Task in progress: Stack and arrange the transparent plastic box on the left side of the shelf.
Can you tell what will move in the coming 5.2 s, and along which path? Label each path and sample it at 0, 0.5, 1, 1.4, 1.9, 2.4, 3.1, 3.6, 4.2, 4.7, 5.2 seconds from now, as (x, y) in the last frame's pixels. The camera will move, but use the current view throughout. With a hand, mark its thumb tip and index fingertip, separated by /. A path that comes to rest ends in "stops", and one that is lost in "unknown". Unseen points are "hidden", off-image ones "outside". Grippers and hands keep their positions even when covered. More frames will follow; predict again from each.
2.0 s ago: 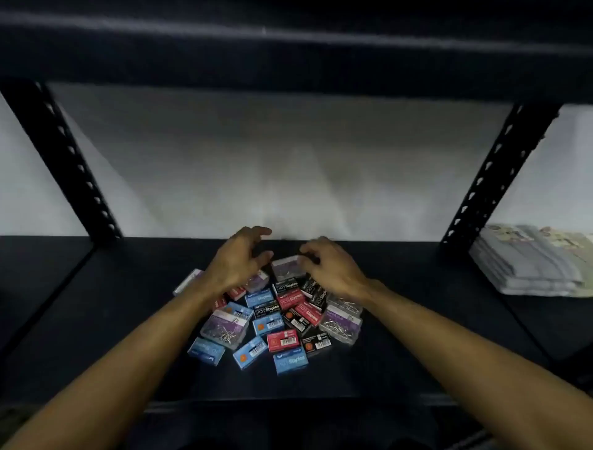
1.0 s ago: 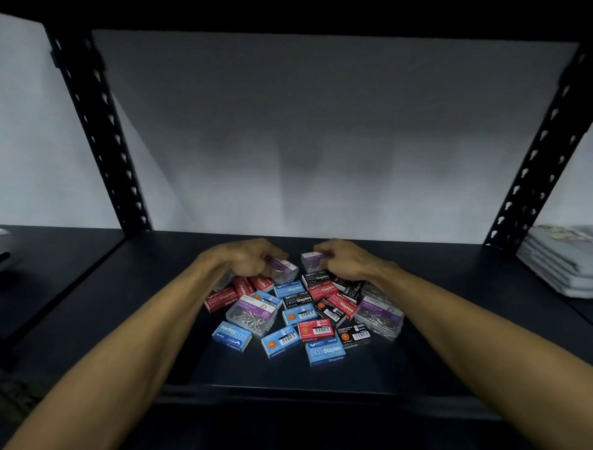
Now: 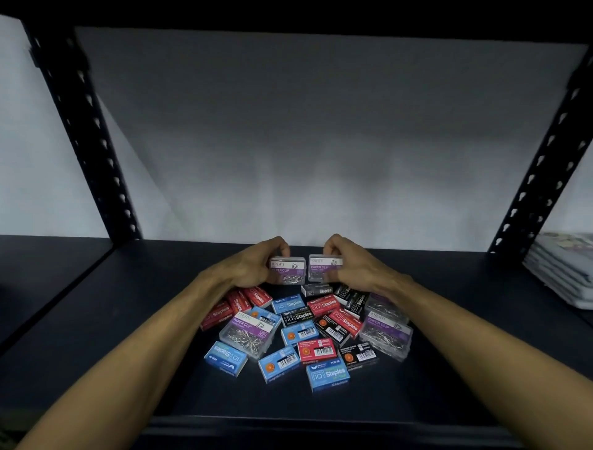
clear paper clip box with purple label: (288, 270) (266, 257) (163, 263) (131, 276) stops
clear paper clip box with purple label: (324, 268) (320, 259) (228, 252) (190, 261) stops
clear paper clip box with purple label: (214, 289) (214, 289) (214, 289) (214, 289) (214, 289) (214, 289) (214, 289) (218, 283) (226, 280) (226, 280) (196, 294)
clear paper clip box with purple label: (248, 334) (248, 334) (248, 334) (248, 334) (248, 334) (248, 334) (248, 334) (242, 331) (257, 329) (263, 332) (262, 320)
left hand: (282, 279)/(286, 262) (257, 260)/(261, 245) (154, 271)/(158, 256) (124, 284)/(125, 270) (122, 283)/(124, 270) (129, 283)/(129, 262) (135, 229)/(142, 224) (220, 283)/(213, 279) (225, 290)/(228, 264) (226, 285)/(227, 267) (193, 299)/(198, 284)
right hand: (324, 276)/(328, 259) (319, 266)/(315, 247) (231, 256)/(224, 235) (194, 267)/(185, 250) (192, 272)/(183, 254) (193, 273)/(185, 249) (222, 266)/(220, 252) (233, 334)/(245, 311) (249, 339)/(263, 318) (262, 349)/(261, 316) (259, 333)/(250, 303)

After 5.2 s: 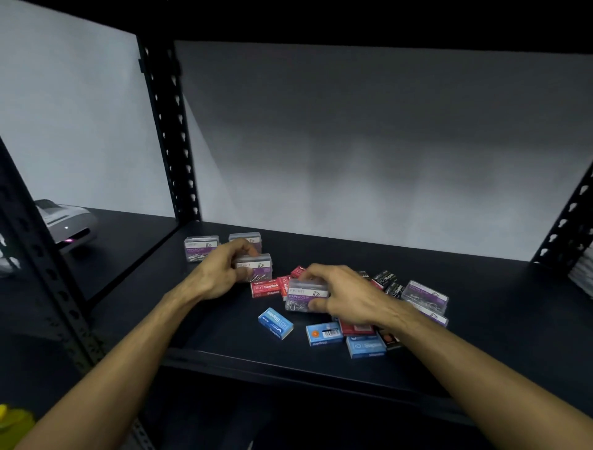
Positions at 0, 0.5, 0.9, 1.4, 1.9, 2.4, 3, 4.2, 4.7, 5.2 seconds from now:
clear paper clip box with purple label: (253, 267) (205, 266) (197, 270) (201, 268) stops
clear paper clip box with purple label: (307, 296) (263, 258) (243, 266) stops
clear paper clip box with purple label: (425, 297) (425, 297) (425, 297) (425, 297) (425, 297) (425, 297) (425, 297) (423, 280) (423, 279) (371, 253)
clear paper clip box with purple label: (429, 315) (429, 315) (429, 315) (429, 315) (429, 315) (424, 317) (418, 319) (443, 313) (455, 309) (425, 281)
left hand: (250, 271)/(255, 258) (199, 268)/(204, 257) (190, 273)/(195, 261) (196, 271)/(200, 256) (197, 256)/(197, 241) (297, 252)/(299, 244) (413, 282)/(418, 261) (415, 287)/(427, 268) (411, 280)/(423, 265) (359, 254)/(372, 238)
right hand: (307, 304)/(300, 278) (263, 266)/(258, 244) (245, 271)/(236, 255) (247, 267)/(237, 248) (250, 262)/(248, 234) (329, 259)/(326, 251) (420, 311)/(421, 304) (442, 324)/(452, 302) (460, 317)/(465, 299) (427, 291)/(425, 262)

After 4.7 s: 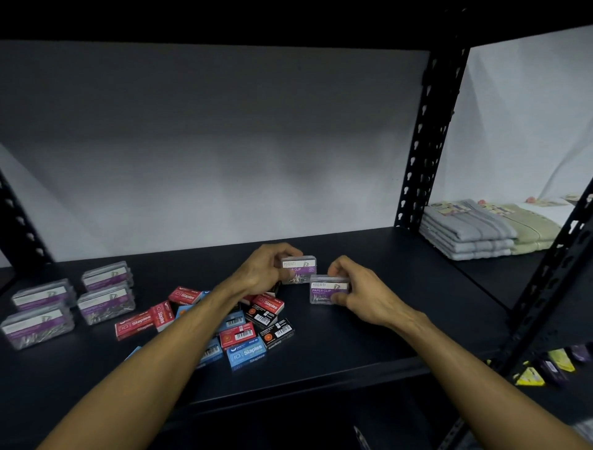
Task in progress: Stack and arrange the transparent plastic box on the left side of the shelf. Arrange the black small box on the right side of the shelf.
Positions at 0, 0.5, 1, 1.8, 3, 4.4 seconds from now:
clear paper clip box with purple label: (298, 269) (242, 257) (104, 289) (11, 359) (44, 353) (33, 357)
clear paper clip box with purple label: (329, 289) (299, 271) (195, 279) (95, 333) (121, 327) (104, 332)
left hand: (291, 272)/(300, 255) (233, 261)/(243, 241) (85, 298)/(98, 272) outside (16, 366)/(20, 343) (226, 258)/(229, 248)
right hand: (332, 296)/(332, 279) (300, 280)/(296, 253) (193, 285)/(184, 262) (84, 341)/(71, 324) (108, 334)/(97, 310) (275, 264)/(269, 260)

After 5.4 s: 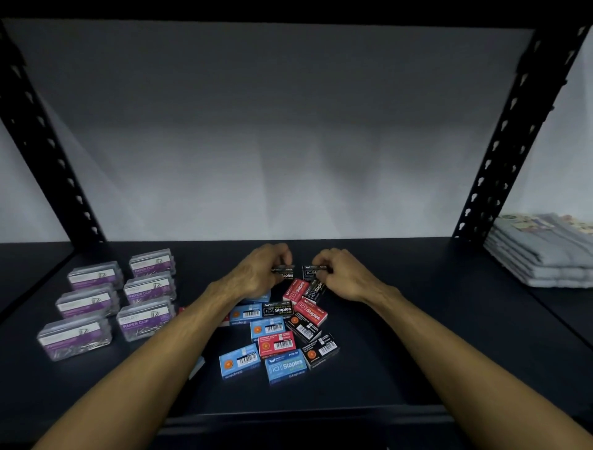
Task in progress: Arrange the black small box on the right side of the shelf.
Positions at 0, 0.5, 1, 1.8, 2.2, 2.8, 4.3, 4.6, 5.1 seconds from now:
small black staples box: (284, 272) (284, 270) (330, 264) (424, 277) stops
small black staples box: (314, 272) (316, 270) (370, 267) (461, 278) (460, 277) hidden (459, 276) stops
small black staples box: (277, 309) (277, 309) (277, 309) (277, 309) (277, 309) hidden (279, 301) stops
left hand: (282, 274)/(288, 267) (280, 272)/(292, 260) (326, 267)/(334, 256) (421, 279)/(430, 272) (418, 281)/(426, 271) (374, 275)/(375, 253) (281, 302)/(284, 295) (280, 292)/(292, 281) (280, 296)/(293, 284)
right hand: (317, 270)/(313, 265) (320, 269)/(312, 263) (379, 267)/(366, 262) (475, 278)/(457, 273) (468, 278)/(452, 271) (433, 261)/(425, 242) (317, 286)/(314, 272) (318, 288)/(318, 278) (324, 292)/(315, 280)

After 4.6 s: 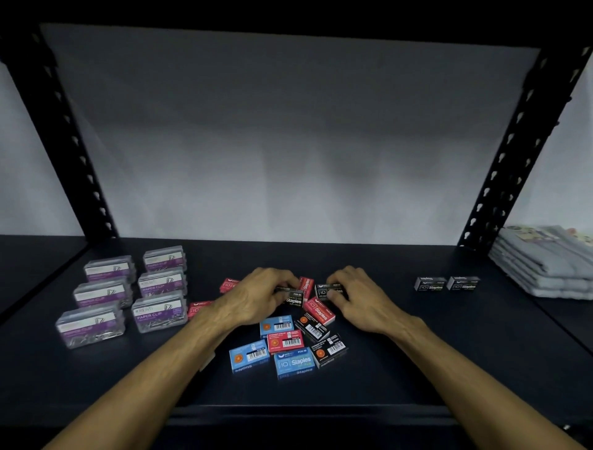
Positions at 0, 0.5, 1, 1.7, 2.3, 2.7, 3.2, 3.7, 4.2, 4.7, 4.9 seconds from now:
small black staples box: (290, 296) (289, 298) (301, 283) (395, 295) (441, 299) (451, 299) (451, 298) (449, 301) stops
small black staples box: (328, 291) (331, 292) (340, 288) (433, 287) (473, 298) (474, 298) (478, 297) stops
left hand: (289, 292)/(301, 281) (289, 295)/(302, 285) (296, 276)/(306, 268) (385, 290)/(395, 281) (430, 295)/(440, 285) (439, 295)/(448, 284) (444, 301)/(453, 278) (376, 297)/(382, 275) (299, 300)/(305, 282) (316, 329)/(321, 308) (322, 329)/(320, 309)
right hand: (326, 289)/(325, 280) (331, 293)/(323, 281) (347, 283)/(335, 279) (446, 287)/(431, 283) (493, 300)/(470, 286) (492, 299)/(470, 286) (495, 304)/(476, 284) (440, 281)/(431, 272) (344, 309)/(336, 302) (326, 352)/(321, 339) (334, 354)/(333, 336)

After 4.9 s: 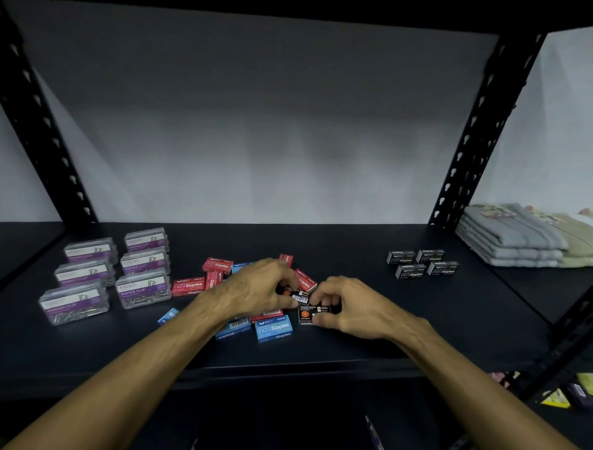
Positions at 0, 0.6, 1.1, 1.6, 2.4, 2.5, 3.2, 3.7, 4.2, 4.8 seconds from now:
small black staples box: (296, 295) (294, 283) (296, 283) (294, 285) (294, 285) (294, 285) (365, 269) (420, 284) (424, 287) (426, 288)
small black staples box: (315, 315) (324, 303) (326, 302) (324, 308) (325, 300) (325, 300) (407, 271) (458, 283) stops
left hand: (299, 299)/(298, 282) (296, 272)/(296, 272) (297, 275)/(302, 270) (292, 283)/(303, 268) (295, 284)/(304, 269) (295, 284)/(303, 271) (363, 272)/(371, 265) (419, 285)/(424, 276) (424, 289)/(429, 281) (424, 287)/(423, 265)
right hand: (310, 319)/(309, 304) (319, 310)/(321, 296) (324, 308)/(325, 300) (325, 315)/(320, 296) (323, 305)/(318, 294) (323, 302)/(317, 294) (413, 272)/(405, 267) (471, 286)/(456, 280) (463, 286)/(453, 282) (465, 287)/(456, 264)

